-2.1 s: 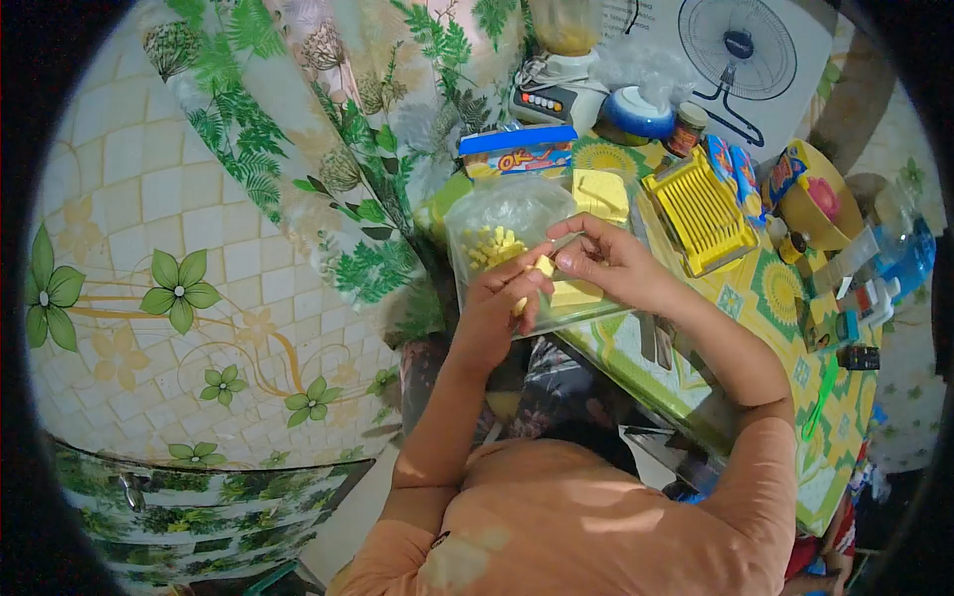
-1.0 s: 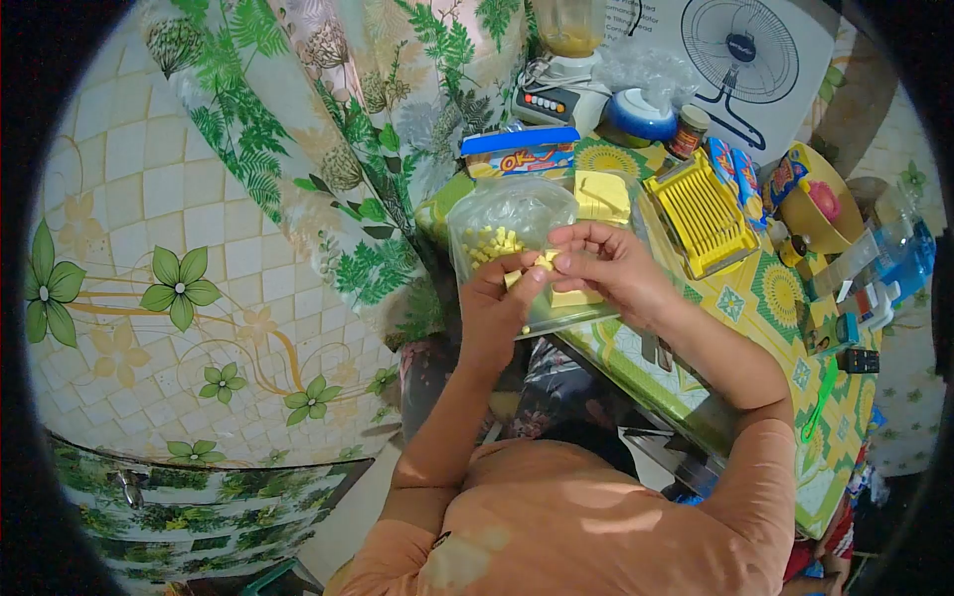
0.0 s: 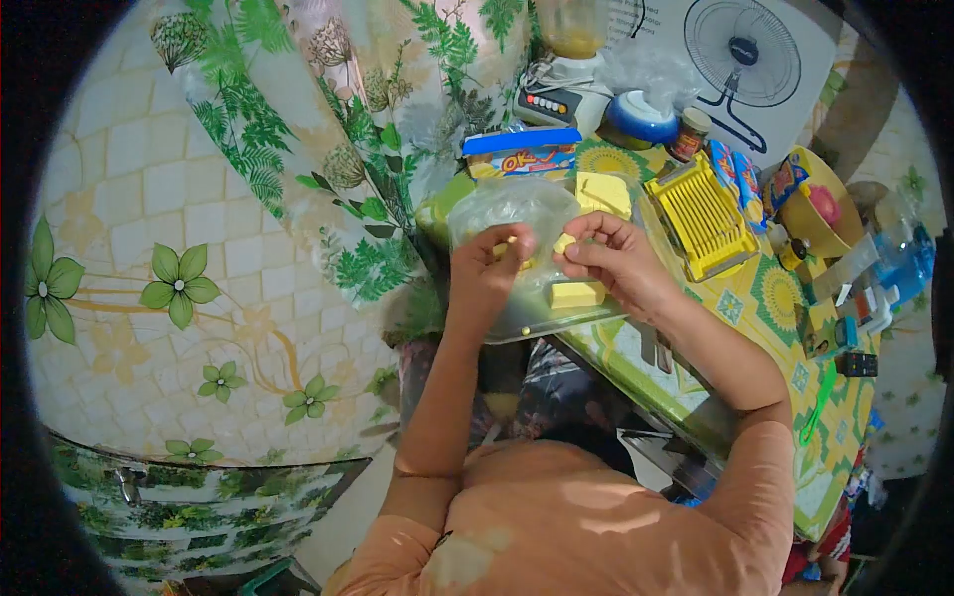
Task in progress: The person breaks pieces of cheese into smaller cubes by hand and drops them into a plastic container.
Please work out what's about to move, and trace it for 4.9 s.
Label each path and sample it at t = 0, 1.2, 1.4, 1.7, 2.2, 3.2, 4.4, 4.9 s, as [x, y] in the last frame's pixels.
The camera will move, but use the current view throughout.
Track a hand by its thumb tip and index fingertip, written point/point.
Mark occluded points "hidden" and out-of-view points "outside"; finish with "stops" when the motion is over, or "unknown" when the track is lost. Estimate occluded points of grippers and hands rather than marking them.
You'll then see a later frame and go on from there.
small piece of sliced cheese: [563, 246] [548, 255] [561, 249] [554, 255] [530, 269] [483, 295] [546, 277] [546, 266]
left hand: [528, 242]/[526, 229] [527, 255]/[528, 252] [503, 233]/[502, 229] [549, 268]/[541, 246] [498, 239]/[495, 230] [492, 274]/[496, 242] [541, 287]/[538, 276] [541, 282]/[543, 267]
right hand: [574, 250]/[568, 233] [568, 261]/[560, 249] [569, 249]/[557, 239] [567, 253]/[555, 239] [531, 326]/[523, 284] [583, 330]/[567, 300] [561, 274]/[544, 262] [562, 265]/[542, 248]

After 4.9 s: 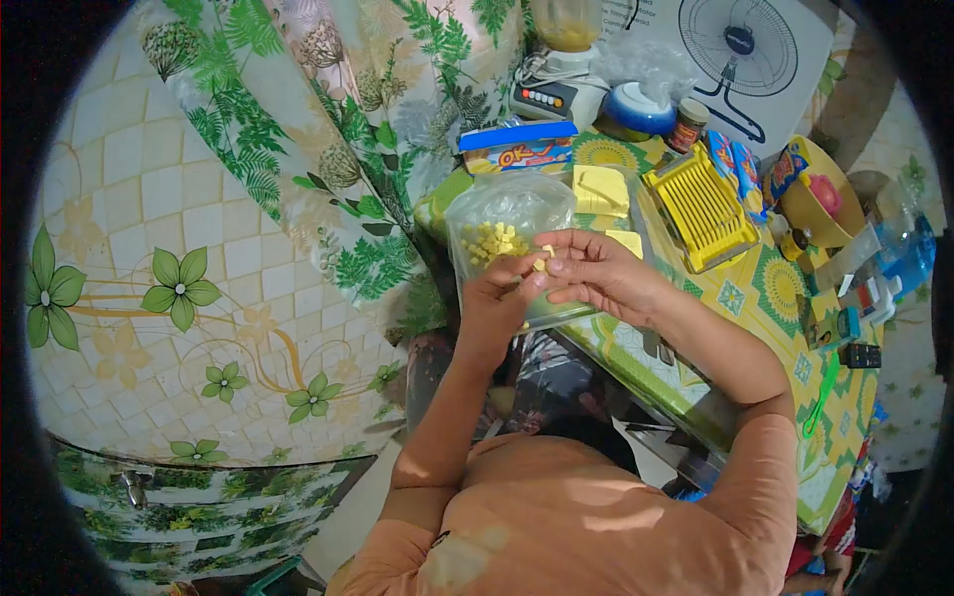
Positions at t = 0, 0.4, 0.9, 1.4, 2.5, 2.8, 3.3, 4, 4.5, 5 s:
small piece of sliced cheese: [543, 259] [554, 256] [548, 261] [543, 283] [549, 262] [553, 260] [548, 254] [552, 277] [555, 293] [533, 308]
left hand: [538, 276]/[539, 261] [535, 280]/[531, 258] [523, 264]/[528, 262] [501, 249]/[501, 236] [490, 228]/[489, 226] [539, 282]/[525, 261] [510, 277]/[502, 252] [516, 268]/[512, 253] [501, 262]/[496, 244] [519, 287]/[513, 279]
right hand: [558, 258]/[538, 242] [556, 276]/[547, 235] [553, 269]/[540, 250] [546, 294]/[536, 278] [552, 267]/[540, 255] [552, 264]/[543, 256] [558, 249]/[551, 247] [544, 289]/[537, 276] [551, 311]/[543, 295] [543, 310]/[531, 301]

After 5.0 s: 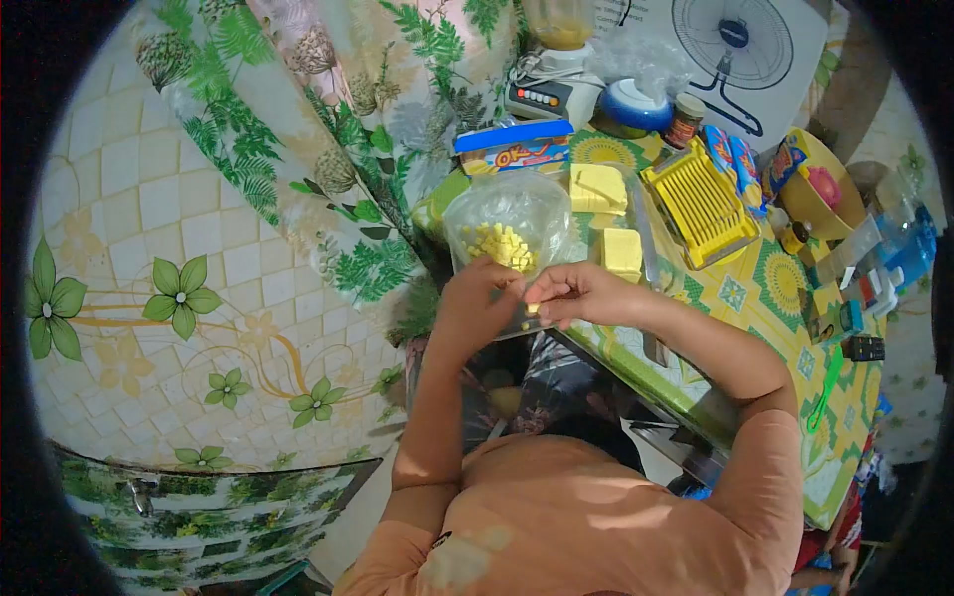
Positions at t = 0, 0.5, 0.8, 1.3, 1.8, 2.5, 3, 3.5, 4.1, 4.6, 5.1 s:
kitchen knife: [653, 268] [653, 268] [653, 268] [653, 268] [653, 268] [653, 268] [653, 268] [653, 268] [654, 282] [654, 279] [681, 293]
left hand: [518, 288]/[511, 280] [529, 315]/[516, 311] [515, 301]/[508, 296] [493, 259]/[485, 243] [527, 307]/[516, 300] [486, 248]/[481, 243] [535, 307]/[527, 284] [494, 259]/[490, 236] [478, 265]/[476, 249] [470, 292]/[464, 286] [469, 269]/[456, 252]
right hand: [543, 310]/[530, 302] [539, 307]/[527, 296] [539, 307]/[528, 296] [539, 309]/[528, 299] [536, 304]/[528, 295] [535, 300]/[531, 295] [539, 284]/[534, 277] [538, 285]/[533, 271] [652, 238]/[651, 223] [650, 241]/[640, 220] [643, 216]/[635, 195]

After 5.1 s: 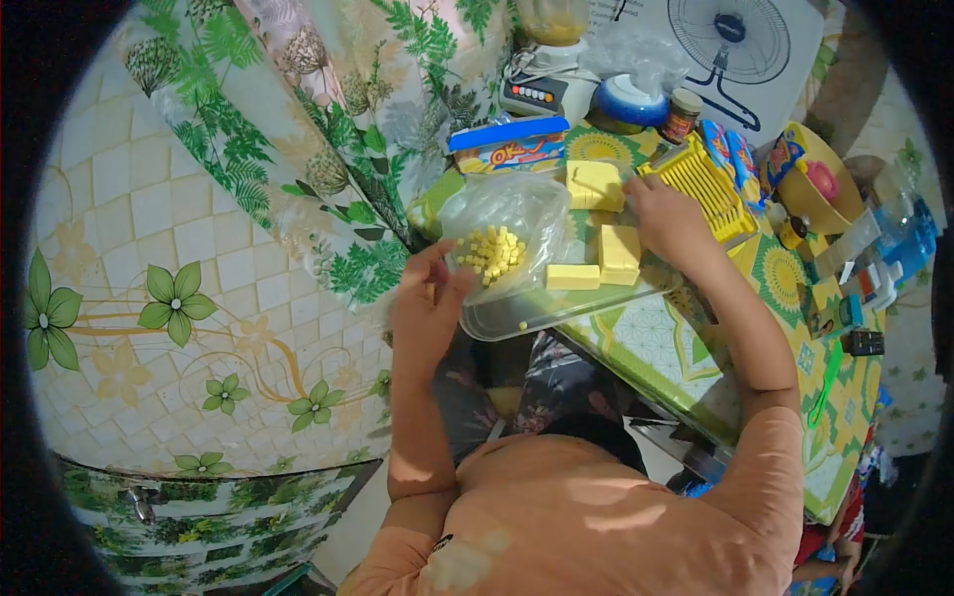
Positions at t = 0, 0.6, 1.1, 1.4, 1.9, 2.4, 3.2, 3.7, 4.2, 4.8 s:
small piece of sliced cheese: hidden [517, 293] [530, 279] [526, 287] [531, 274] [526, 281] [534, 271] [539, 277] stops
kitchen knife: [680, 291] [675, 259] stops
left hand: [465, 270]/[452, 252] [524, 297]/[530, 251] [461, 260]/[432, 246] [446, 235]/[435, 238] [460, 248]/[437, 226] [524, 294]/[521, 287] [522, 282]/[527, 281] [519, 279]/[520, 280] [484, 252]/[472, 229] [524, 288]/[517, 288]
right hand: [641, 213]/[632, 192] [528, 315]/[535, 290] [538, 290]/[529, 277] [535, 299]/[526, 282] [539, 286]/[531, 266] [537, 293]/[522, 272] [535, 286]/[525, 261] [532, 295]/[524, 272] stops

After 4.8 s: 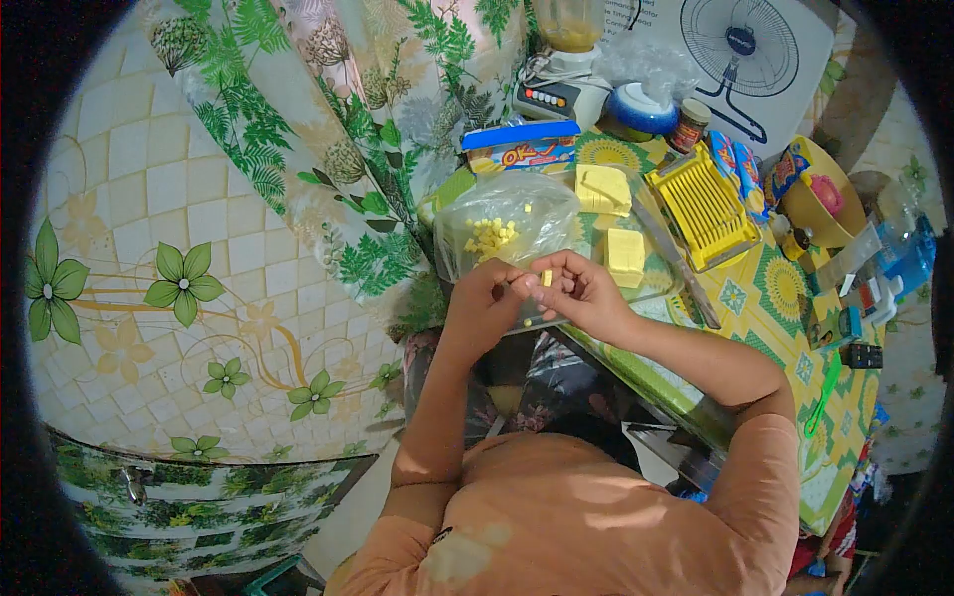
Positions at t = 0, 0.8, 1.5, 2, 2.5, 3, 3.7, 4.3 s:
left hand: [531, 284]/[524, 285] [534, 291]/[533, 275] [531, 285]/[530, 281] [490, 241]/[488, 227] [533, 283]/[520, 281] [504, 254]/[501, 243] [534, 283]/[525, 290] [496, 240]/[494, 219]
right hand: [537, 292]/[532, 270] [543, 284]/[543, 255] [538, 296]/[542, 266] [538, 292]/[531, 261] [541, 287]/[541, 251] [543, 289]/[538, 269] [544, 291]/[540, 262] [548, 280]/[541, 260]

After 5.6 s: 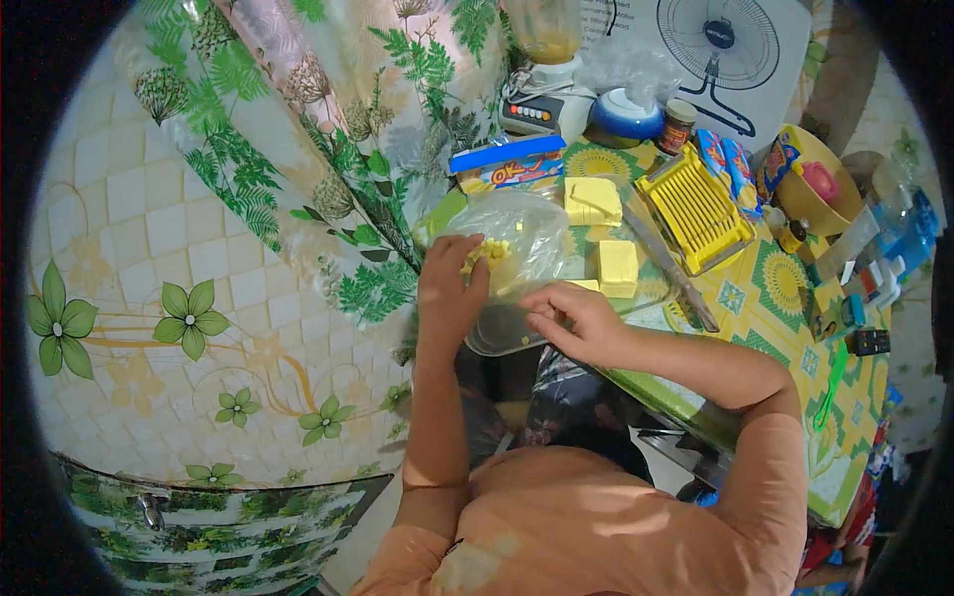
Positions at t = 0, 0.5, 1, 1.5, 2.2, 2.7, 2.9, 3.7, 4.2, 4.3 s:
rectangular cheese slab: [584, 286] [584, 286] [584, 286] [584, 286] [567, 290] [534, 270] [532, 271] [523, 287] [526, 296] [526, 296]
left hand: [480, 263]/[478, 241] [537, 310]/[541, 303] [538, 308]/[542, 305] [544, 313]/[543, 304] [517, 303]/[519, 292] [539, 308]/[537, 289] [533, 305]/[534, 287] [525, 303]/[536, 296] [518, 296]/[522, 289] [516, 295]/[523, 287]
right hand: [536, 322]/[527, 303] [542, 350]/[541, 335] [541, 354]/[541, 343] [619, 306]/[589, 228] [583, 305]/[570, 276] [543, 285]/[537, 269] [543, 288]/[537, 263] [540, 290]/[531, 265] stops

